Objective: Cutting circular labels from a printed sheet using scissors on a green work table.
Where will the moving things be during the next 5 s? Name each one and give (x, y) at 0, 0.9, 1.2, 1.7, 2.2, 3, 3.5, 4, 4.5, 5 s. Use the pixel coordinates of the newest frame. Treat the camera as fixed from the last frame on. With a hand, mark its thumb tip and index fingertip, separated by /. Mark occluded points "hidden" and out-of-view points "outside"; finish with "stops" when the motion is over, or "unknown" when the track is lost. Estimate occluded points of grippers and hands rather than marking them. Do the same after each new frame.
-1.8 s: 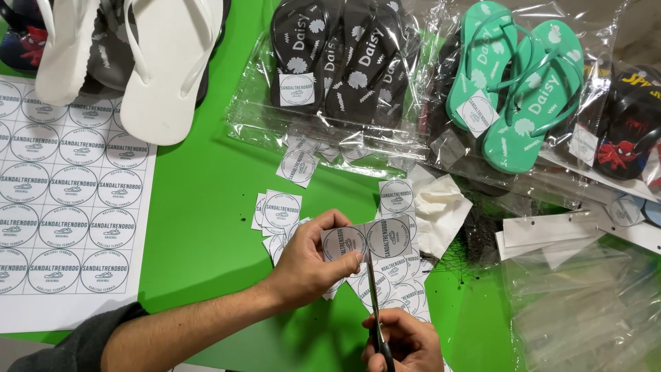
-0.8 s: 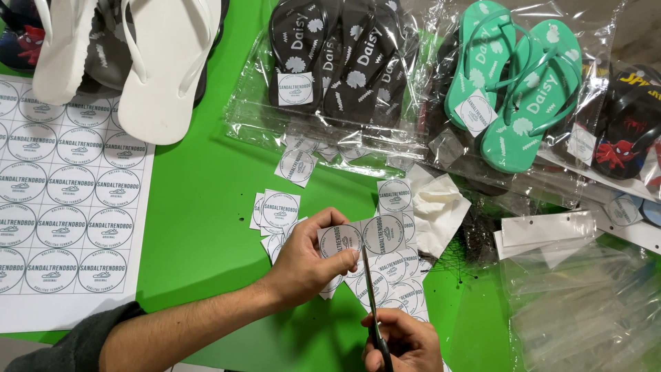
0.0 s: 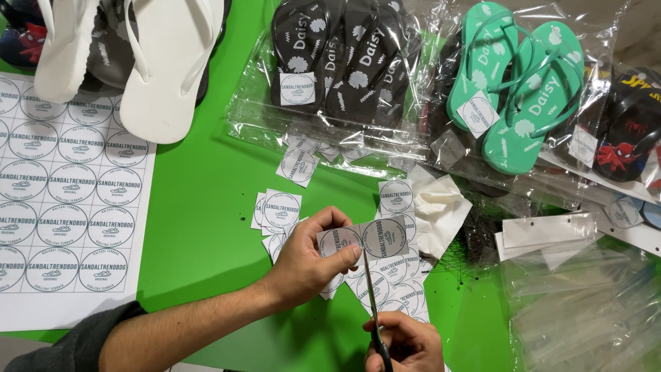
short piece of printed label paper: (362, 241) (363, 245) (363, 245) (362, 245) (363, 255) (363, 254) (362, 255) (362, 257) (364, 263) (363, 264)
left hand: (359, 249)/(350, 241) (363, 257)/(352, 245) (361, 256)/(351, 243) (358, 249)/(348, 241) (360, 255)/(352, 245) (361, 257)/(353, 247) (361, 250)/(351, 254) (363, 252)/(353, 257) (365, 257)/(353, 263) (364, 259)/(353, 265)

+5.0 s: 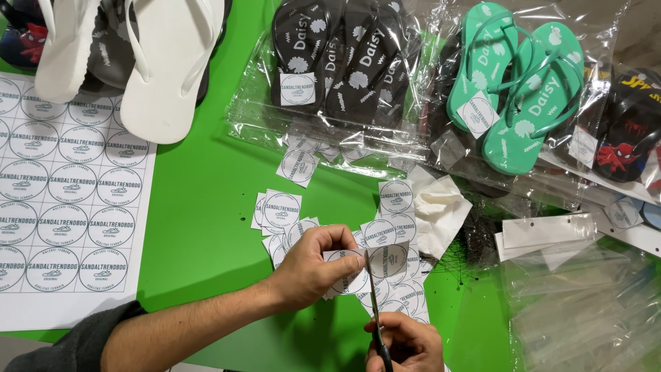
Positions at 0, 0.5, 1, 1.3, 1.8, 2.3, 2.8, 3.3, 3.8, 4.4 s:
black-handled scissors: (376, 316) (376, 316) (375, 316) (382, 314) (387, 315) (386, 318) (387, 319) (394, 320) (400, 326) (385, 318)
short piece of printed label paper: (364, 265) (363, 265) (358, 268) (338, 249) hidden hidden hidden hidden hidden hidden
long strip of printed labels: hidden hidden hidden (399, 299) (399, 299) (399, 299) (399, 299) (389, 298) (402, 285) (410, 250)
left hand: (364, 259)/(353, 265) (365, 260)/(353, 265) (363, 260)/(349, 261) (344, 248)/(342, 245) (362, 267)/(359, 227) (371, 278)/(353, 244) (374, 266)/(353, 255) (352, 251)/(356, 247) (341, 231)/(346, 227) (353, 243)/(360, 231)
right hand: (362, 356)/(366, 328) (363, 356)/(366, 329) (359, 356)/(366, 327) (364, 357)/(371, 324) (372, 355)/(373, 324) (367, 351)/(372, 327) (371, 363)/(373, 326) (378, 363)/(377, 324) (379, 366)/(383, 332) (361, 357)/(371, 323)

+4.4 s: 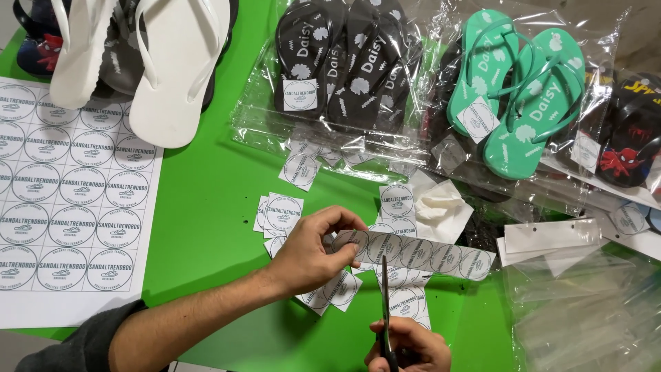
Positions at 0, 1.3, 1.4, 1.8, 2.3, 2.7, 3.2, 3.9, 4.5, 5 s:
long strip of printed labels: (411, 253) (401, 224) (402, 226) (401, 228) (401, 227) (400, 227) (398, 228) (401, 233) stops
left hand: (355, 246)/(363, 235) (362, 247)/(350, 221) (363, 249)/(351, 230) (364, 250)/(351, 233) (365, 250)/(350, 234) (364, 250)/(349, 234) (362, 246)/(348, 233) (365, 255)/(353, 239) (364, 254)/(352, 239) (361, 249)/(349, 236)

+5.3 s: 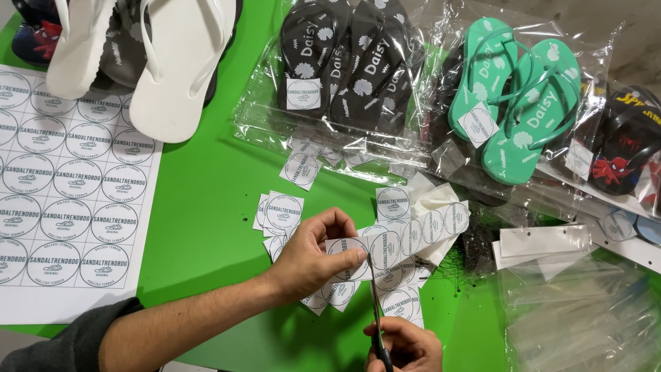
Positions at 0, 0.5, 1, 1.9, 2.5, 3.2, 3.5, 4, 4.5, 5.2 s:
left hand: (361, 255)/(350, 240) (360, 255)/(351, 241) (359, 250)/(348, 238) (361, 252)/(349, 240) (363, 255)/(350, 241) (365, 259)/(351, 241) (364, 258)/(351, 240) (363, 260)/(361, 242) (356, 263)/(379, 245) (350, 264)/(381, 242)

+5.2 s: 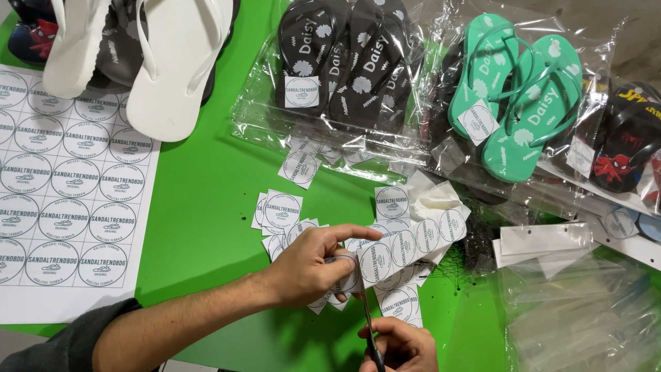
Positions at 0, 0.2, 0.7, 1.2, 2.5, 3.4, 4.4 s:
long strip of printed labels: (397, 252) (397, 251) (395, 249) (395, 252) (398, 252) (402, 244) (381, 224)
left hand: (349, 263)/(380, 241) (348, 265)/(383, 244) (347, 263)/(380, 241) (348, 269)/(384, 246) (349, 269)/(380, 261) (360, 254)/(371, 247) (352, 240)/(350, 212)

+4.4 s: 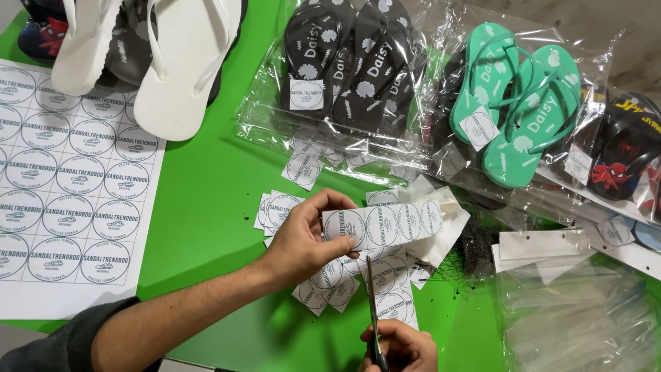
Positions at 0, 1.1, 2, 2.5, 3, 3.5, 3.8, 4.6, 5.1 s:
long strip of printed labels: (384, 225) (385, 235) (387, 240) (387, 240) (385, 237) (384, 236) (384, 235) (382, 234) (383, 241)
left hand: (355, 241)/(353, 213) (363, 258)/(354, 236) (364, 261)/(355, 238) (365, 259)/(354, 238) (363, 257)/(353, 238) (362, 256)/(351, 237) (361, 256)/(351, 237) (362, 250)/(351, 234) (365, 255)/(352, 239)
right hand: (362, 365)/(362, 337) (366, 361)/(364, 332) (367, 364)/(365, 333) (364, 363)/(363, 331) (363, 352)/(363, 329) (364, 352)/(364, 329) (362, 353)/(363, 329) (362, 356)/(364, 330) (363, 361)/(363, 332)

